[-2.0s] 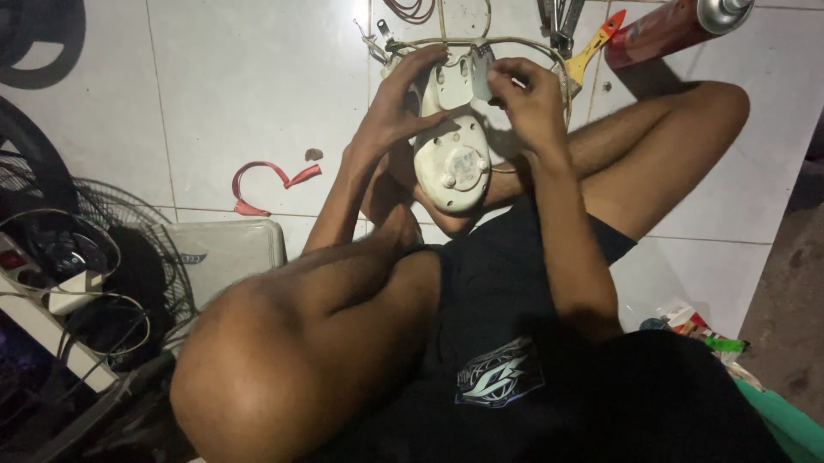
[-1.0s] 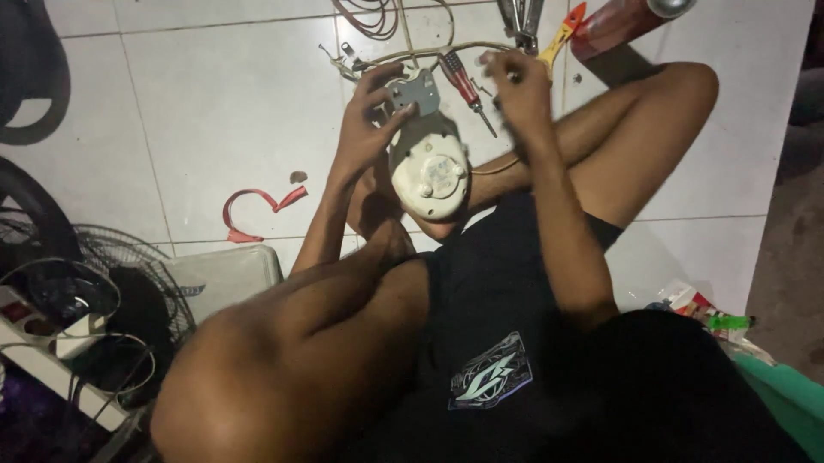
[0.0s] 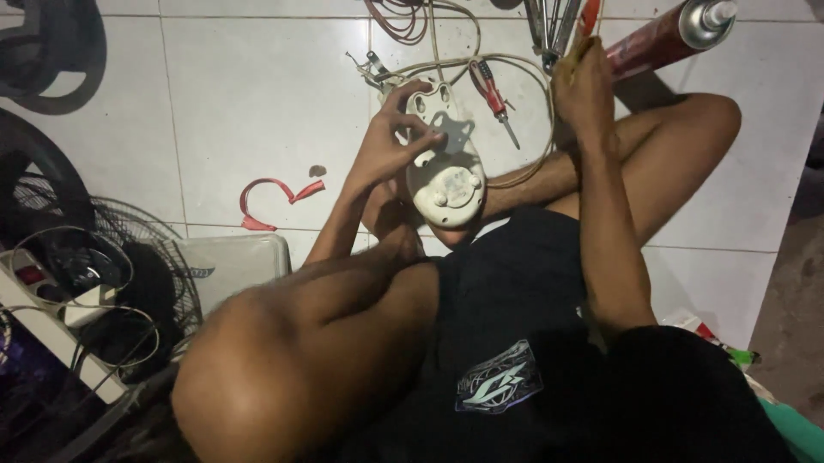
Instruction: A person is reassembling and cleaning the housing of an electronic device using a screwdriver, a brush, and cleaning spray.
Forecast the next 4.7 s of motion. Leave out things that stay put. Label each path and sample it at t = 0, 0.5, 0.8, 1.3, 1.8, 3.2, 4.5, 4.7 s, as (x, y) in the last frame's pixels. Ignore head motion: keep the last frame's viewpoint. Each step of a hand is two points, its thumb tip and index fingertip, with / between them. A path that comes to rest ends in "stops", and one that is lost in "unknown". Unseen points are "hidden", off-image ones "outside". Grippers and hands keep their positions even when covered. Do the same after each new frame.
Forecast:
small gray metal plate: (451, 132) (450, 125) (446, 118) (442, 155) (435, 159) stops
yellow paintbrush with orange tip: (578, 54) (530, 85) (500, 78) (554, 55) (528, 54) (446, 110) (508, 83) (491, 81)
left hand: (443, 140)/(436, 144) (440, 127)/(434, 139) (433, 119)/(426, 134) (433, 154)/(423, 159) (426, 161)/(423, 156) (426, 154)/(426, 149) (421, 159)/(421, 151) (422, 160)/(421, 153)
right hand: (566, 62)/(573, 49) (503, 88)/(511, 65) (474, 81)/(473, 56) (531, 56)/(541, 31) (506, 55)/(507, 38) (451, 131)/(444, 119) (476, 87)/(481, 58) (463, 96)/(466, 71)

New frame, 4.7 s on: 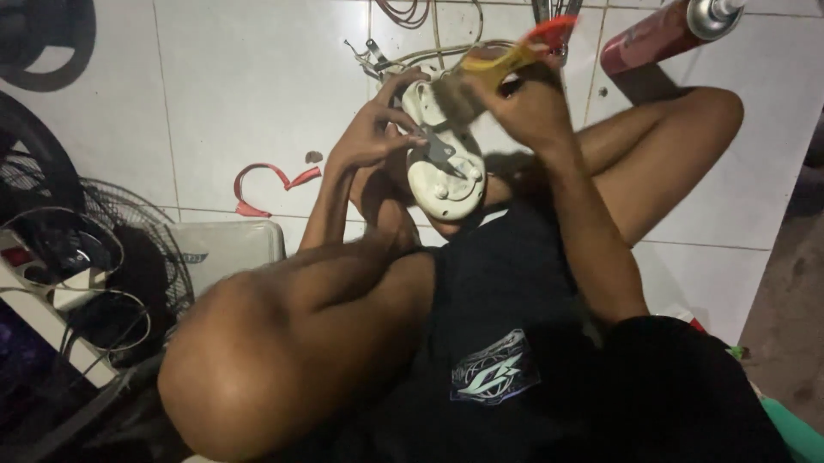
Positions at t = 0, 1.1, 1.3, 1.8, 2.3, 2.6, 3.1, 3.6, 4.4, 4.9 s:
small gray metal plate: (435, 147) (444, 125) (450, 105) (456, 102) (453, 101) (456, 107) (453, 108) (455, 109) (454, 103) (455, 119)
yellow paintbrush with orange tip: (496, 68) (490, 121) (481, 146) (584, 107) (510, 112) (571, 72) (514, 87) (521, 113) (501, 118) (498, 104)
left hand: (423, 149)/(422, 142) (433, 132)/(435, 110) (431, 124)/(433, 127) (440, 116)/(439, 126) (427, 129)/(435, 131) (439, 121)/(442, 125) (431, 128)/(436, 130) (438, 122)/(440, 127) (438, 117)/(439, 124) (444, 124)/(435, 136)
right hand: (466, 83)/(470, 58) (466, 131)/(464, 114) (466, 127)/(461, 115) (562, 85)/(564, 75) (465, 111)/(471, 97) (525, 45)/(533, 36) (469, 102)/(474, 84) (473, 104)/(475, 90) (472, 125)/(480, 113) (475, 132)/(488, 125)

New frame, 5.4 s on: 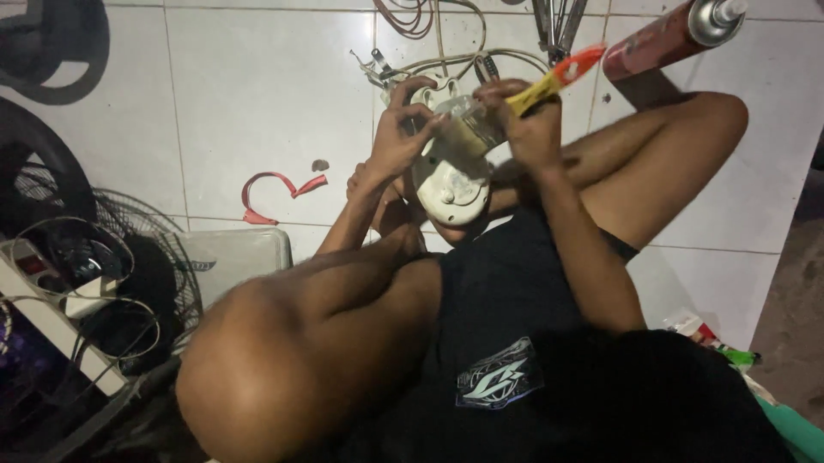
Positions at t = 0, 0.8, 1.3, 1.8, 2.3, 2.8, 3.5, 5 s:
small gray metal plate: (457, 114) (453, 137) (454, 146) stops
yellow paintbrush with orange tip: (518, 104) (466, 60) (464, 57) (474, 93) (469, 111) (473, 113) (521, 47) (493, 111)
left hand: (446, 125)/(436, 136) (444, 144)/(434, 145) (446, 149)/(438, 145) stops
right hand: (485, 101)/(486, 99) (492, 39)/(494, 42) (430, 66)/(437, 59) (468, 116)/(476, 108) (462, 124)/(468, 115) (463, 121)/(458, 118) (492, 40)/(494, 42) (473, 111)/(459, 96)

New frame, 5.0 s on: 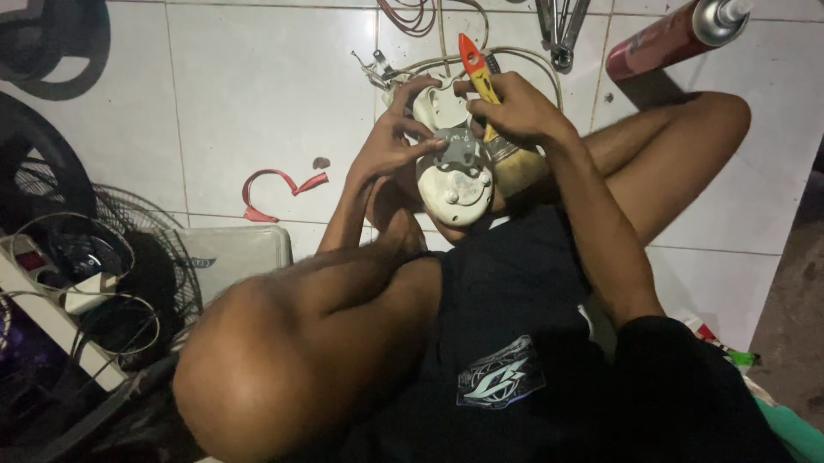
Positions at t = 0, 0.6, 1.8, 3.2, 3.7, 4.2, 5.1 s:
yellow paintbrush with orange tip: (494, 109) (513, 72) (535, 69) (519, 74) (582, 64) (585, 63) (566, 87)
right hand: (474, 109)/(460, 94) (481, 65)/(489, 73) (504, 69)/(520, 65) (500, 62)/(504, 58) (562, 51)/(565, 57) (564, 68)/(586, 41) (467, 160)/(466, 141)

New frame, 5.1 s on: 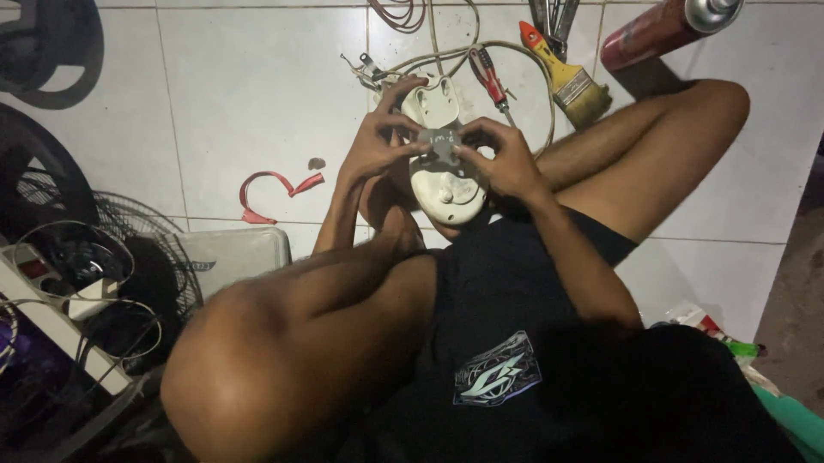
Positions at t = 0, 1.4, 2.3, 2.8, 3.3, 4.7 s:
small gray metal plate: (442, 145) (433, 164) (430, 171) stops
red aerosol spray can: (666, 31) (673, 78) (540, 188) (523, 203) (516, 201) (522, 197)
right hand: (459, 156)/(458, 137) (749, 75)/(727, 71) (526, 166)/(553, 94) (504, 179)/(517, 117) (495, 177)/(507, 121) (504, 168)/(521, 114)

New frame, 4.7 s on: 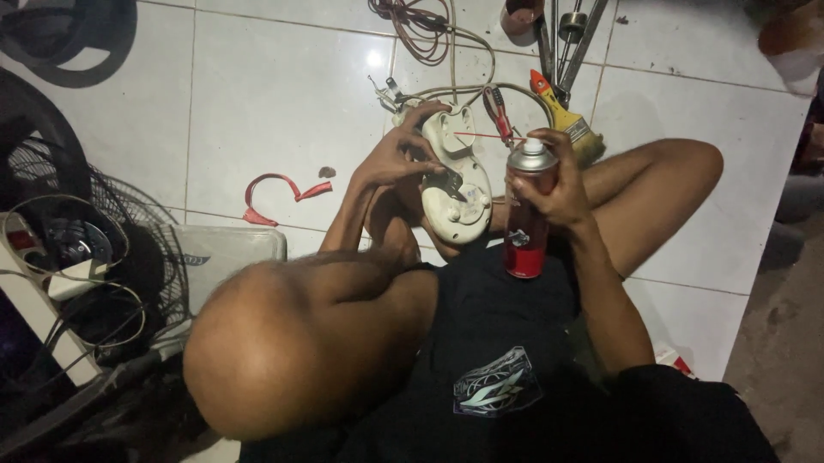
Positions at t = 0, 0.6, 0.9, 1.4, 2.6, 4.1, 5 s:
red aerosol spray can: (529, 208) (536, 206) (534, 206) (537, 206) (659, 76) (652, 79) (652, 79)
right hand: (512, 183)/(531, 135) (518, 177)/(541, 133) (515, 179)/(539, 135) (516, 178)/(540, 135) (648, 63)/(745, 27) (464, 161)/(468, 122) (458, 167)/(463, 125)

